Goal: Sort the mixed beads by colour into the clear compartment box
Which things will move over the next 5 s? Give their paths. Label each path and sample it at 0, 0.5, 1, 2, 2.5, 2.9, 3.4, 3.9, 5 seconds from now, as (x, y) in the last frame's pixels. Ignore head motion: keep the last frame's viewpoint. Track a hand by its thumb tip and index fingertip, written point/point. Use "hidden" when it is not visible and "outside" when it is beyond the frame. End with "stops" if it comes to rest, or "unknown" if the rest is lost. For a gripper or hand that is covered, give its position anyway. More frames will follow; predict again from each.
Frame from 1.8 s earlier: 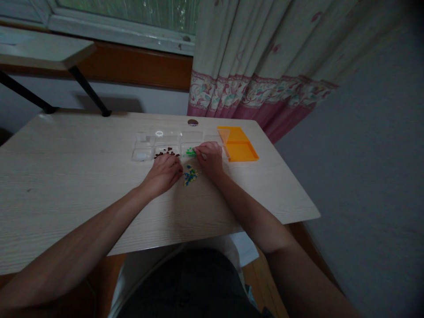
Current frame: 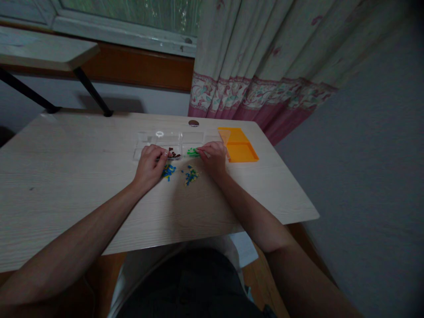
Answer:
small green bead: hidden hidden hidden (175, 161) (178, 161) (178, 161) (195, 151) hidden hidden
left hand: (168, 153)/(170, 156) (164, 156)/(166, 155) (168, 166)/(168, 166) (173, 162)/(172, 163) (177, 161)/(177, 164) (177, 162)/(177, 164) (170, 157)/(172, 158) (161, 164)/(161, 167) (164, 173)/(168, 172)
right hand: (198, 150)/(198, 150) (198, 150)/(198, 150) (198, 149)/(197, 150) (187, 160)/(184, 157) (182, 166)/(177, 162) (182, 165)/(177, 162) (195, 151)/(195, 150) stops

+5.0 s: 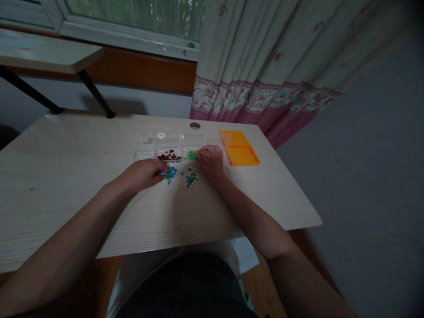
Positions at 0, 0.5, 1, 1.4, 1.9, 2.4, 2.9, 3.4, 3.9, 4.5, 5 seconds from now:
small green bead: hidden hidden hidden hidden (177, 163) (177, 165) (181, 164) (196, 151) hidden hidden hidden
left hand: (164, 175)/(168, 174) (170, 176)/(171, 174) (171, 175)/(167, 175) (174, 173)/(169, 173) (174, 164)/(173, 168) (176, 163)/(174, 168) (174, 163)/(175, 166) (168, 159)/(172, 159) (165, 158)/(169, 157) (169, 173)/(170, 170) (171, 175)/(171, 173)
right hand: (195, 153)/(195, 154) (195, 153)/(195, 155) (195, 153)/(195, 155) (194, 154)/(194, 155) (179, 169)/(175, 164) (179, 168)/(176, 165) (183, 165)/(181, 164) (198, 151)/(198, 151) stops

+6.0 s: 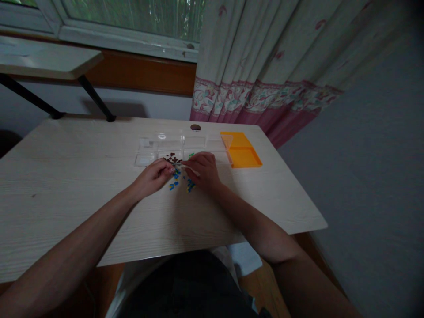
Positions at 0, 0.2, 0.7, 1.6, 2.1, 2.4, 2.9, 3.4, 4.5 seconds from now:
small green bead: (174, 170) (177, 170) (176, 171) (200, 155) hidden hidden hidden hidden hidden
left hand: (174, 170)/(173, 174) (174, 169)/(173, 174) (175, 169)/(174, 176) (167, 163)/(165, 167) (165, 169)/(165, 170) (166, 170)/(168, 169) (166, 172)/(169, 171) (167, 171)/(165, 171) (178, 167)/(177, 172)
right hand: (185, 169)/(181, 163) (180, 174)/(175, 168) (181, 176)/(177, 173) (200, 154)/(199, 155) (200, 154)/(199, 155) (199, 154)/(198, 155) (199, 154)/(198, 155) (199, 154)/(198, 155) (181, 174)/(177, 169)

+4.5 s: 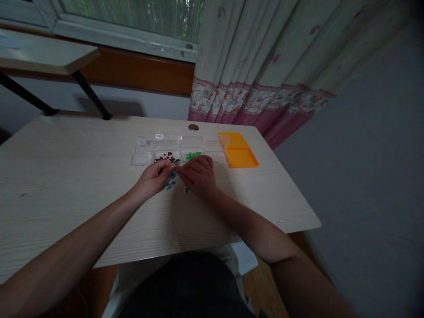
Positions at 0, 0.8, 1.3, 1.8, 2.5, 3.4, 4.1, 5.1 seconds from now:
small green bead: (175, 168) (185, 160) (198, 155) hidden hidden hidden hidden hidden
left hand: (176, 167)/(174, 172) (169, 163)/(171, 168) (165, 162)/(167, 165) (167, 165)/(165, 168) (169, 174)/(170, 172) (170, 173)/(168, 173) (173, 169)/(172, 173) (174, 168)/(174, 174)
right hand: (178, 174)/(175, 168) (188, 163)/(186, 162) (197, 154)/(198, 155) (199, 154)/(198, 154) (197, 154)/(197, 155) (197, 154)/(196, 156) (189, 162)/(187, 161) (182, 171)/(178, 170)

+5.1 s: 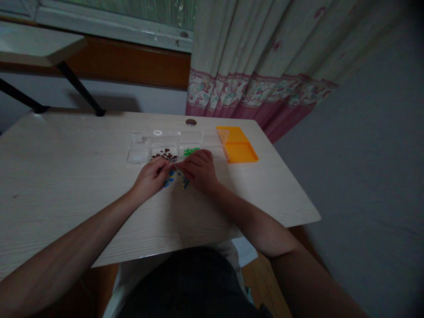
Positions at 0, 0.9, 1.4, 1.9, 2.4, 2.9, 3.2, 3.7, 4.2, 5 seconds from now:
small green bead: (174, 164) (196, 150) hidden hidden hidden hidden hidden hidden hidden hidden
small green bead: hidden hidden hidden hidden hidden hidden (171, 163) (175, 162) (180, 158) hidden
left hand: (171, 164)/(172, 171) (167, 162)/(170, 165) (170, 171)/(173, 166) (168, 171)/(170, 169) (170, 172)/(172, 169) (172, 170)/(171, 170) (171, 164)/(170, 166) (172, 161)/(173, 167) (172, 163)/(174, 169) (181, 176)/(184, 172)
right hand: (179, 168)/(176, 167) (197, 149)/(196, 151) (196, 149)/(195, 152) (195, 150)/(195, 152) (194, 150)/(194, 152) (194, 150)/(194, 152) (188, 156)/(187, 155) (177, 169)/(173, 164) (183, 160)/(181, 159) (198, 147)/(197, 149)

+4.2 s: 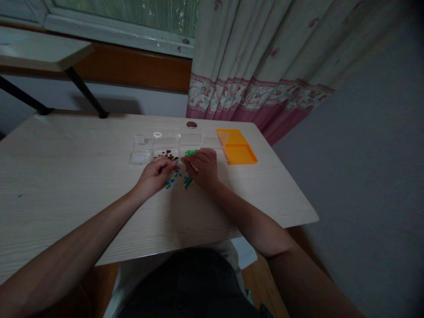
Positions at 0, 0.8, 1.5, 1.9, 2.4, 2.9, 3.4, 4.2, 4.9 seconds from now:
left hand: (174, 164)/(175, 170) (182, 177)/(184, 173) (183, 178)/(185, 174) (187, 182)/(188, 179) (184, 179)/(185, 172) (184, 179)/(182, 173) (183, 178)/(182, 173) (181, 171)/(178, 171) (175, 160)/(176, 162)
right hand: (184, 162)/(182, 160) (198, 149)/(197, 151) (196, 150)/(195, 152) (196, 150)/(195, 152) (195, 151)/(194, 153) (195, 151)/(195, 153) (195, 151)/(195, 153) (195, 152)/(193, 154) (182, 163)/(182, 160)

